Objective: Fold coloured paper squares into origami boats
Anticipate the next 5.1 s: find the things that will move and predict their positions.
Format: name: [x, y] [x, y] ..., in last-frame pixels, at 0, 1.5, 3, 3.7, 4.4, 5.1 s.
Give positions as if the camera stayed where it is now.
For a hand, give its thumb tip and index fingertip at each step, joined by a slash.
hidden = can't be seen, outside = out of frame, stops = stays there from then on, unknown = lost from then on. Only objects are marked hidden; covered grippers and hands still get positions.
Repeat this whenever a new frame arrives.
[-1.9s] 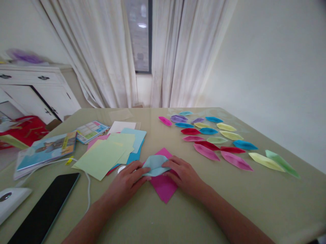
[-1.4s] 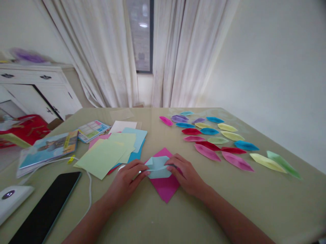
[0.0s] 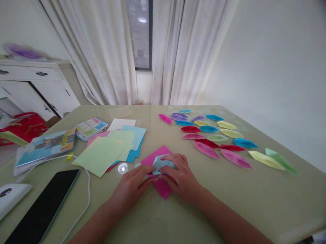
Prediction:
light blue folded origami paper: [164, 165] [161, 174] [163, 170] stops
left hand: [155, 178]/[157, 170] [154, 179]/[159, 177] [152, 173]/[152, 168] [153, 171]/[155, 170] [155, 174]/[156, 171] [157, 175]/[156, 169]

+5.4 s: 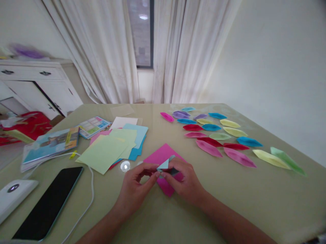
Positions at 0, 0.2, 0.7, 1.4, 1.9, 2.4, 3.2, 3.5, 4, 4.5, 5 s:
light blue folded origami paper: [166, 167] [166, 167] [167, 167] [166, 169] [165, 165] [166, 162] [159, 153] [159, 154] [157, 169] [157, 172] [158, 172]
left hand: [159, 173]/[158, 168] [159, 173]/[158, 168] [159, 172]/[160, 169] [160, 172]/[160, 172] [156, 170]/[157, 167] [155, 175]/[163, 175] [144, 158]/[147, 159] [145, 160]/[149, 159] [158, 177]/[162, 165] [161, 184]/[164, 176] [162, 187]/[170, 177]
right hand: [162, 172]/[163, 174] [162, 172]/[163, 173] [163, 173]/[162, 174] [165, 173]/[163, 175] [164, 172]/[163, 174] [164, 173]/[162, 175] [173, 163]/[174, 144] [174, 158]/[169, 151] [166, 171]/[161, 161] [168, 166]/[163, 159] [167, 166]/[161, 161]

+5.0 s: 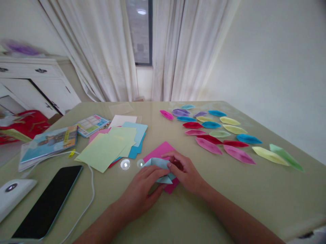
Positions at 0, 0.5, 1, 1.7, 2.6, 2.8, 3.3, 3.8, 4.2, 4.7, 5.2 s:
left hand: [163, 184]/[170, 174] [159, 188]/[168, 184] [164, 191]/[166, 189] [170, 195]/[166, 188] [167, 188]/[166, 180] [165, 189]/[164, 184] [162, 186]/[164, 182] [162, 185]/[163, 184] [164, 183]/[164, 176] [161, 183]/[165, 178] [160, 181]/[163, 178]
right hand: [167, 163]/[161, 159] [167, 163]/[163, 163] [166, 165]/[162, 166] [165, 167]/[161, 167] [165, 167]/[160, 167] [165, 167]/[161, 166] [165, 167]/[161, 166] [165, 167]/[160, 167] [164, 167]/[160, 162] [165, 166]/[161, 159] [164, 169]/[160, 158]

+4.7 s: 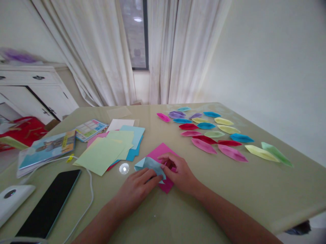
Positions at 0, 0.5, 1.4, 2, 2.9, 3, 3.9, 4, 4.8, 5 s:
light blue folded origami paper: [151, 167] [151, 166] [154, 174] [157, 176] [156, 180] [156, 179] [153, 165] [152, 165] [153, 168] [152, 169]
left hand: [158, 183]/[162, 179] [157, 181]/[160, 178] [157, 175]/[158, 179] [158, 175]/[158, 180] [163, 187]/[160, 186] [164, 187]/[160, 186] [148, 174]/[151, 167] [149, 173]/[153, 168] [154, 172]/[158, 170] [155, 174]/[159, 171]
right hand: [161, 166]/[157, 160] [160, 169]/[156, 159] [159, 168]/[158, 162] [158, 169]/[158, 166] [156, 173]/[157, 169] [157, 174]/[157, 170] [161, 169]/[163, 169] [161, 170]/[161, 168] [159, 174]/[161, 172] [157, 177]/[160, 175]

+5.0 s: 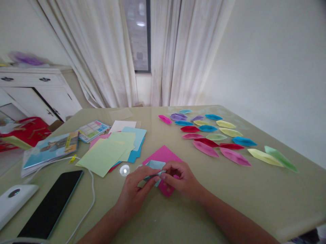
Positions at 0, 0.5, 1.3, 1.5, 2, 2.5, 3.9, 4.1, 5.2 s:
light blue folded origami paper: [154, 171] [155, 172] [154, 173] [154, 172] [155, 175] [153, 179] [158, 174] [158, 174] [153, 165]
left hand: [157, 177]/[161, 174] [158, 174]/[157, 179] [156, 172]/[155, 180] [157, 173]/[156, 179] [158, 175]/[156, 185] [157, 184]/[156, 186] [163, 182]/[163, 182] [163, 182]/[163, 184] [156, 176]/[158, 176]
right hand: [159, 179]/[162, 177] [159, 179]/[162, 179] [159, 174]/[161, 175] [160, 172]/[161, 175] [161, 172]/[161, 175] [158, 180]/[160, 181] [164, 176]/[165, 180] [163, 177]/[164, 180] [157, 176]/[158, 175]

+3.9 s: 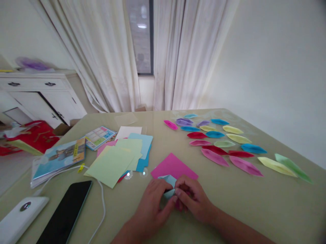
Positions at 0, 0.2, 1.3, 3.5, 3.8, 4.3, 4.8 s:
light blue folded origami paper: [168, 186] [169, 186] [162, 175] [167, 181] stops
left hand: [175, 196]/[174, 196] [175, 196]/[174, 198] [166, 188]/[169, 188] unknown
right hand: [176, 190]/[177, 194] [175, 191]/[176, 193] [168, 189]/[169, 187] unknown

